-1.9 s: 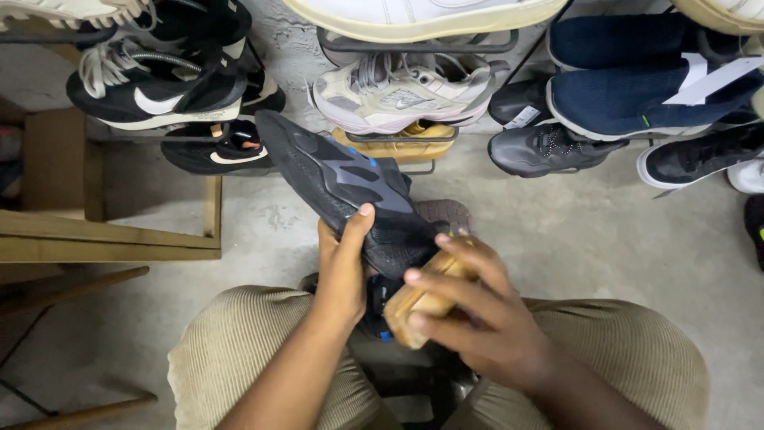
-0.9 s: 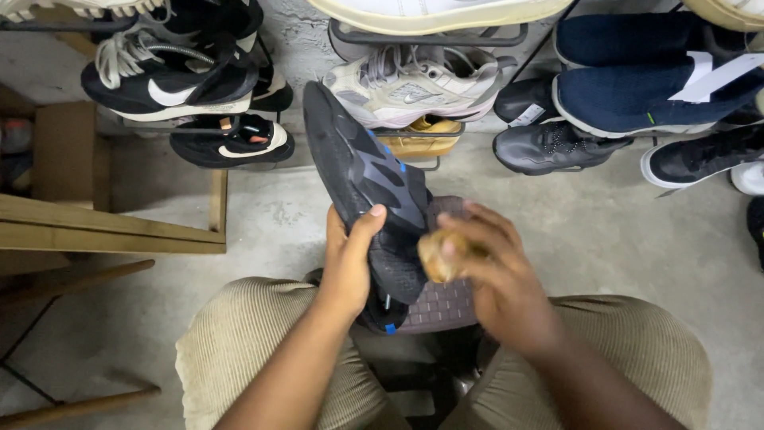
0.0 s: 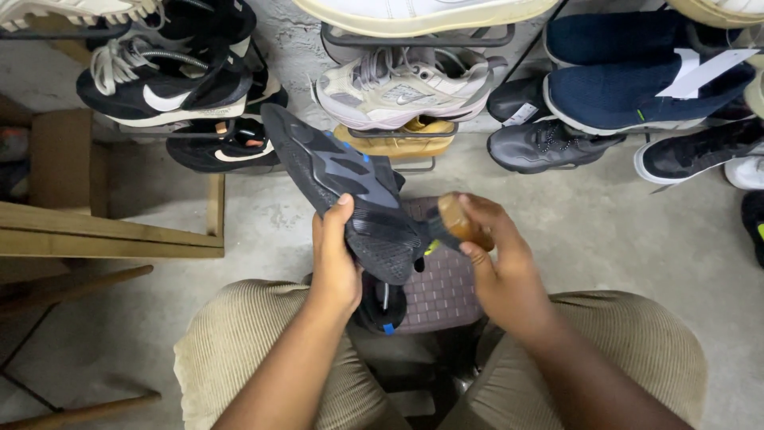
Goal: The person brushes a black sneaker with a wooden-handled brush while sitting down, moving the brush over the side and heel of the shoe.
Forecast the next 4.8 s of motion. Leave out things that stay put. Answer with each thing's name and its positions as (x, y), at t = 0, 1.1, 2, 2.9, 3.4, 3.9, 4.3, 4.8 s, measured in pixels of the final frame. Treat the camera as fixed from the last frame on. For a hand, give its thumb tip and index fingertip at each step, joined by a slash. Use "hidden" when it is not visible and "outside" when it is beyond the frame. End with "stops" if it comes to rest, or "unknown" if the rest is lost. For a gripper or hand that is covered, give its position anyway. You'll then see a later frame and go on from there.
black sneaker with blue laces and yellow heel tab: (349, 193) (375, 211) (488, 224) (473, 262) (476, 292) (436, 265) (436, 245) (428, 226)
wooden shoe brush: (457, 223) (516, 241) (578, 221) (551, 249) (553, 245) (493, 224) (515, 230) (441, 263)
left hand: (345, 196)/(345, 195) (425, 249)/(417, 214) (471, 304)/(465, 314) (438, 254)/(445, 264) (437, 268)/(446, 289) (407, 231)/(425, 244) (412, 236)/(426, 244) (376, 232)/(408, 266)
right hand: (462, 238)/(464, 196) (489, 242)/(511, 211) (499, 245)/(606, 176) (485, 290)/(566, 204) (509, 292)/(558, 194) (477, 238)/(504, 185) (519, 234)/(537, 182) (452, 265)/(419, 266)

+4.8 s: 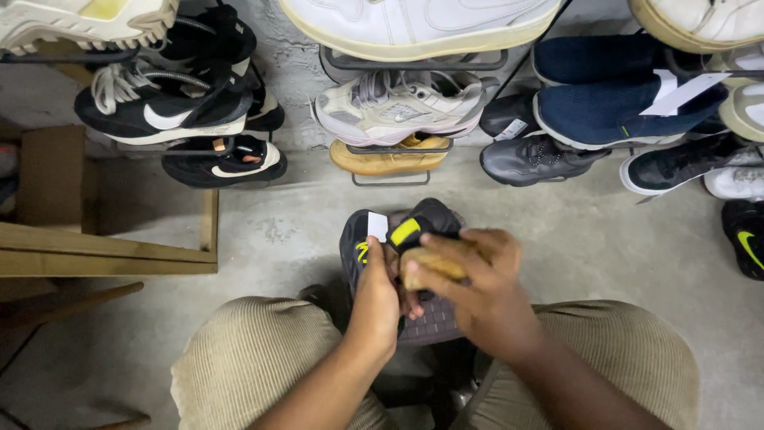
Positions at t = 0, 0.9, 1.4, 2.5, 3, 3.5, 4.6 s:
black sneaker with blue laces and yellow heel tab: (421, 233) (424, 230) (420, 246) (402, 237) (415, 237) (426, 232) (439, 235)
wooden shoe brush: (434, 268) (441, 260) (477, 230) (475, 236) (480, 238) (479, 262) (498, 228)
left hand: (371, 239)/(402, 272) (390, 239)/(411, 264) (412, 250)/(409, 263) (382, 242)/(385, 244) (399, 247)/(400, 249) (413, 250)/(411, 255) (439, 267)/(442, 249)
right hand: (445, 270)/(413, 271) (440, 272)/(417, 271) (489, 237)/(474, 213) (482, 246)/(477, 220) (484, 247)/(478, 227) (470, 283)/(436, 276) (536, 255)/(486, 224)

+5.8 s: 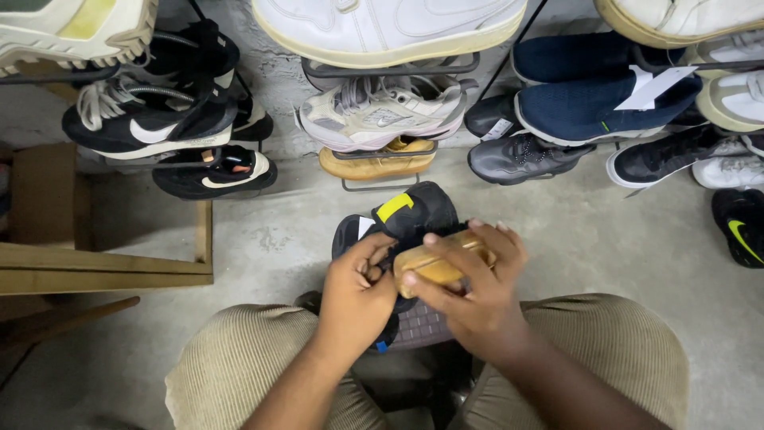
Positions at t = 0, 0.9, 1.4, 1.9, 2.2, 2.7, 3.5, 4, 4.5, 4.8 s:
black sneaker with blue laces and yellow heel tab: (418, 221) (371, 260) (397, 285) (397, 293) (396, 298) (409, 328) (394, 262) (389, 263) (390, 268) (391, 270)
wooden shoe brush: (442, 259) (458, 252) (455, 274) (461, 282) (456, 281) (448, 293) (465, 247) (456, 267) (452, 275) (458, 272)
left hand: (394, 265)/(403, 240) (351, 217)/(355, 245) (398, 235)/(377, 272) (396, 242)/(368, 277) (404, 245)/(374, 273) (433, 273)/(423, 295) (371, 225)/(351, 272) stops
right hand: (430, 282)/(401, 280) (461, 264)/(464, 214) (449, 300)/(444, 254) (453, 311)/(442, 264) (449, 310)/(435, 264) (445, 333)/(433, 295) (452, 260)/(455, 222) (439, 287)/(441, 254) (435, 303)/(436, 275) (444, 296)/(442, 256)

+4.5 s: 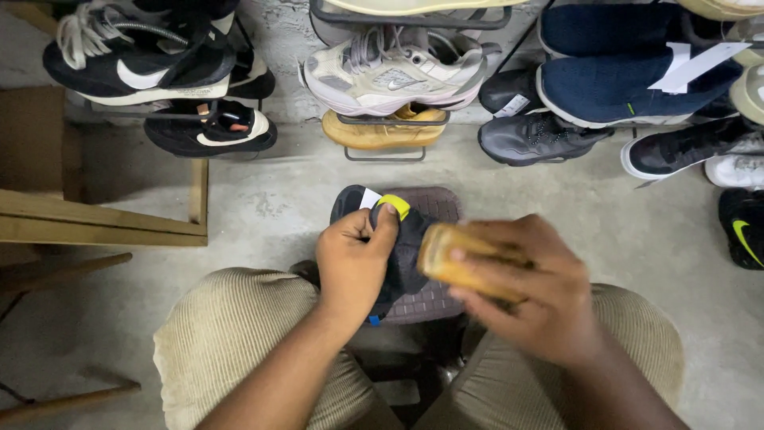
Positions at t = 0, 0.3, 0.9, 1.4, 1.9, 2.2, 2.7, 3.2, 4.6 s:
black sneaker with blue laces and yellow heel tab: (403, 248) (405, 251) (394, 256) (400, 245) (393, 249) (396, 248) (408, 228) (405, 231) (385, 272)
wooden shoe brush: (474, 263) (481, 260) (481, 265) (474, 245) (458, 263) (461, 264) (445, 271) (472, 248) (450, 255)
left hand: (388, 209)/(363, 253) (386, 206)/(359, 251) (384, 239)/(356, 269) (391, 213)/(380, 241) (385, 216)/(376, 248) (388, 214)/(373, 245) (394, 206)/(403, 231) (388, 202)/(394, 237) (369, 199)/(359, 249)
right hand: (452, 291)/(458, 262) (463, 283)/(466, 242) (466, 289)/(466, 245) (459, 261)/(463, 219) (444, 279)/(443, 240) (446, 279)/(447, 249) (435, 291)/(424, 267) (460, 263)/(460, 239) (445, 290)/(448, 252)

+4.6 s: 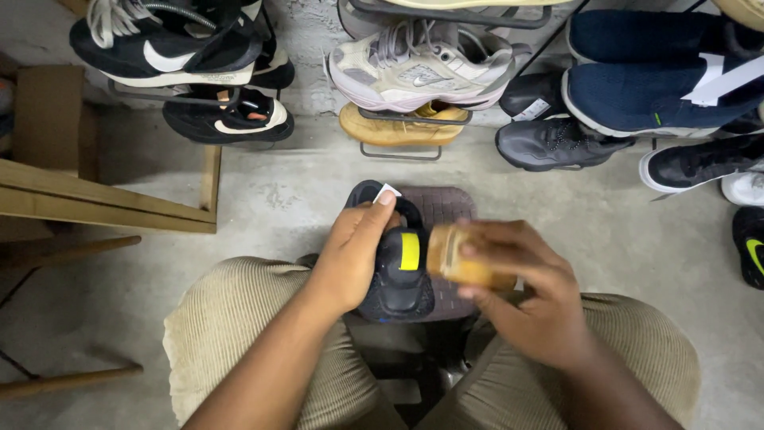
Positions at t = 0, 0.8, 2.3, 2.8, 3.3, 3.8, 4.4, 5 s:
black sneaker with blue laces and yellow heel tab: (401, 269) (397, 257) (439, 280) (427, 265) (413, 274) (411, 275) (408, 263) (423, 267)
wooden shoe brush: (469, 256) (473, 270) (493, 261) (473, 276) (484, 247) (458, 265) (440, 299) (483, 274)
left hand: (389, 194)/(376, 244) (373, 183)/(382, 239) (446, 244)/(454, 253) (434, 228)/(450, 239) (411, 209)/(403, 248) (397, 200)/(420, 248) (387, 192)/(407, 234) (411, 210)/(440, 241)
right hand: (460, 291)/(468, 252) (464, 306)/(463, 264) (485, 283)/(483, 266) (468, 297)/(462, 286) (477, 277)/(508, 225) (464, 270)/(464, 270) (448, 343)/(433, 324) (464, 305)/(478, 296)

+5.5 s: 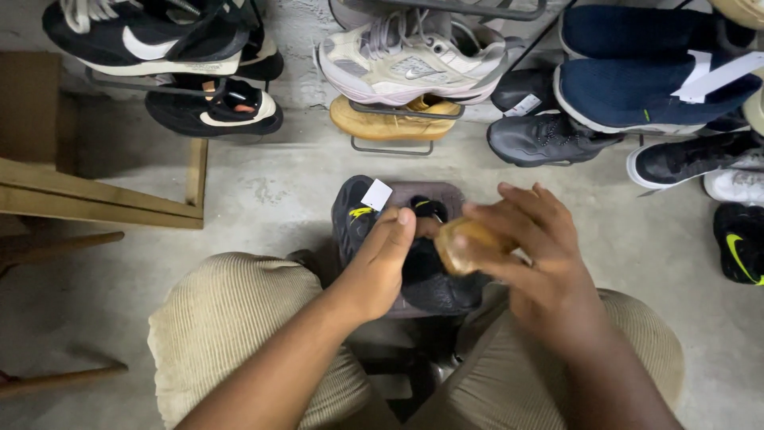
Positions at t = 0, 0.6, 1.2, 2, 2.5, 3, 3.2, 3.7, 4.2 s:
black sneaker with blue laces and yellow heel tab: (430, 272) (425, 277) (412, 251) (409, 250) (409, 260) (403, 252) (406, 247) (406, 239) (411, 235)
wooden shoe brush: (475, 244) (473, 248) (457, 269) (452, 287) (476, 215) (459, 251) (478, 224) (439, 295) (473, 250)
left hand: (401, 212)/(451, 234) (404, 213)/(449, 236) (389, 203)/(445, 247) (368, 192)/(427, 242) (365, 188)/(412, 234) (367, 191)/(412, 227) (370, 190)/(401, 221) (404, 198)/(395, 230) (405, 194)/(406, 223)
right hand: (505, 248)/(461, 248) (450, 273)/(433, 272) (422, 308)/(414, 306) (415, 321)/(418, 318) (486, 237)/(488, 199) (459, 262)/(444, 266) (482, 245)/(479, 219) (413, 339)/(414, 338) (456, 267)/(466, 258)

